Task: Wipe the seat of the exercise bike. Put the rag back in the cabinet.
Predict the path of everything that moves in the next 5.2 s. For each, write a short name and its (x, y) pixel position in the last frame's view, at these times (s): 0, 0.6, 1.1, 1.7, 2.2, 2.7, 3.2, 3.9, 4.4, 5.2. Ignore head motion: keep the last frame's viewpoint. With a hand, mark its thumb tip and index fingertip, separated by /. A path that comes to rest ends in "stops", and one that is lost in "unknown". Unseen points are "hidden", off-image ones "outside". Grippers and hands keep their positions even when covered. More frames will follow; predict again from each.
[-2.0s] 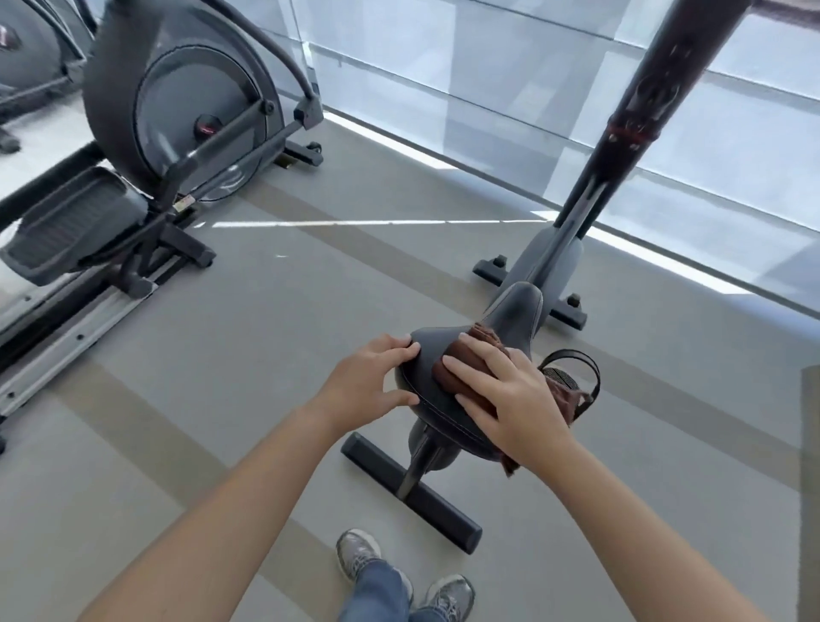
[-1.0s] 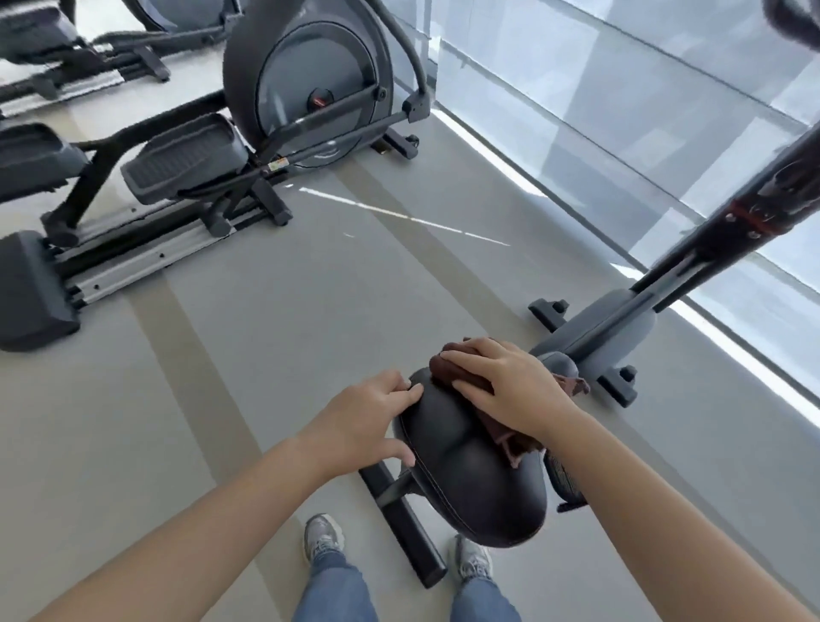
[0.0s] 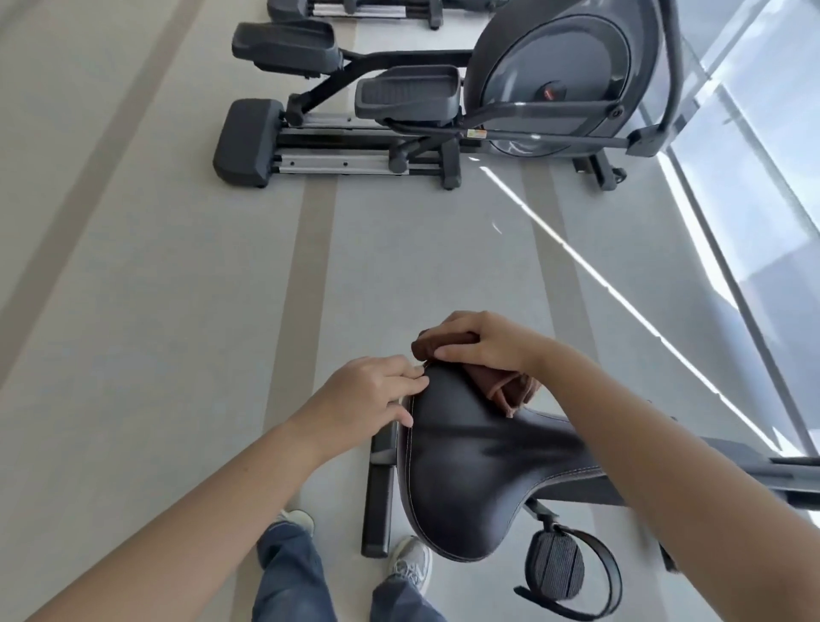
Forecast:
brown rag: (480, 367) (588, 432) (604, 443) (578, 446) (554, 446) (527, 427) (522, 418) (331, 363) outside outside
left hand: (409, 418)/(423, 381) (433, 428)/(464, 361) (433, 428)/(467, 364) (435, 426)/(466, 363) (433, 423)/(459, 359) (433, 421)/(441, 365) (396, 447)/(411, 416) (210, 378)/(214, 353) outside outside
right hand: (433, 351)/(417, 337) (546, 408)/(523, 387) (557, 410)/(537, 386) (539, 437)/(533, 411) (509, 434)/(514, 407) (474, 405)/(489, 361) (477, 391)/(483, 355) (291, 351)/(292, 325) outside outside

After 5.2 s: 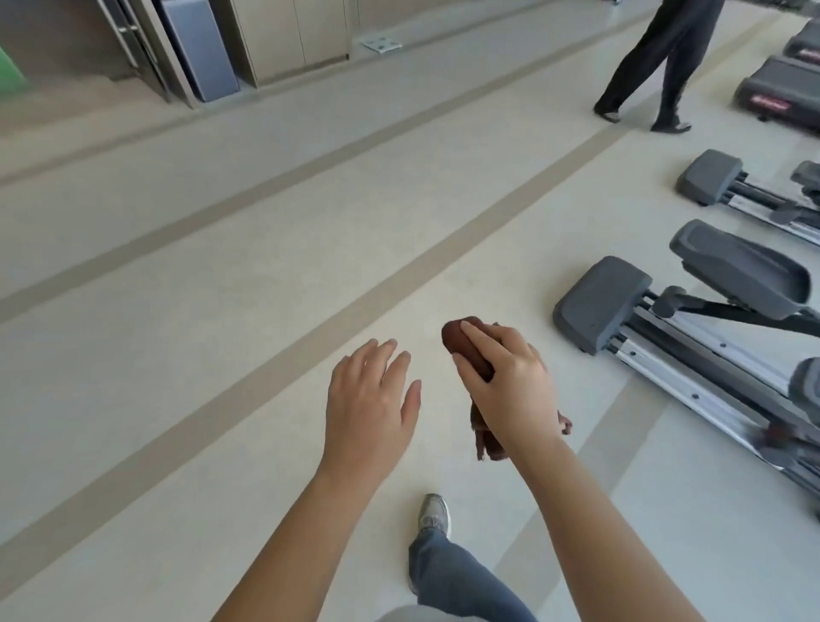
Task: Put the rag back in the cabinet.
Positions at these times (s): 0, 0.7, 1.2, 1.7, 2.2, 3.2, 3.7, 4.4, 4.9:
brown rag: (491, 385) (372, 167) (289, 64) (294, 16) outside outside outside outside outside
left hand: (408, 385)/(399, 362) (324, 170)/(315, 160) (250, 74)/(243, 61) (265, 18)/(260, 8) outside outside outside outside outside
right hand: (461, 357)/(462, 326) (347, 153)/(344, 133) (269, 52)/(267, 34) (278, 6)/outside outside outside outside outside outside

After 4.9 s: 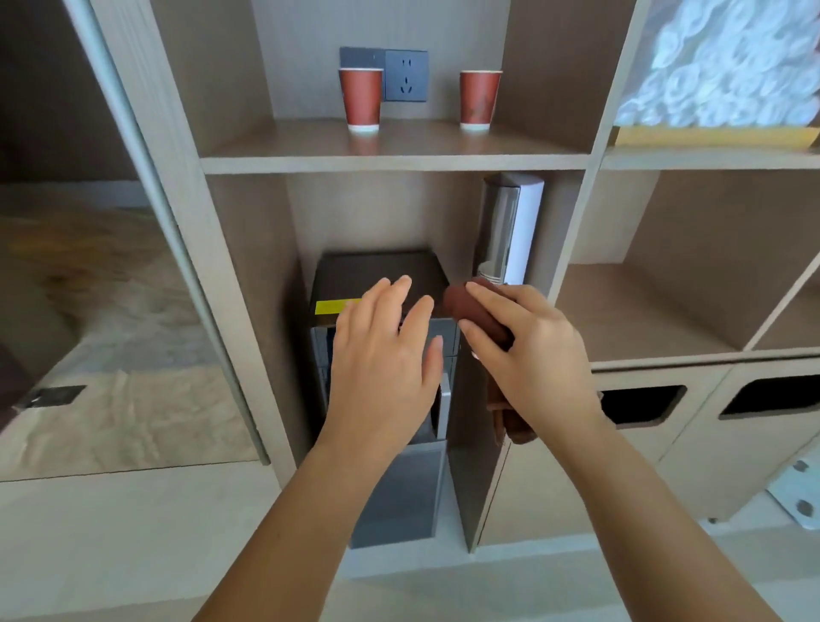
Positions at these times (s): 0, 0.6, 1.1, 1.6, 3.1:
brown rag: (500, 355) (467, 187) (415, 112) (400, 145) (309, 127)
left hand: (431, 339)/(419, 303) (400, 172)/(392, 140) (348, 118)/(336, 94) (352, 127)/(337, 108) (250, 121)/(218, 87)
right hand: (464, 321)/(473, 278) (434, 153)/(437, 120) (378, 68)/(381, 39) (363, 122)/(353, 95) (295, 145)/(303, 107)

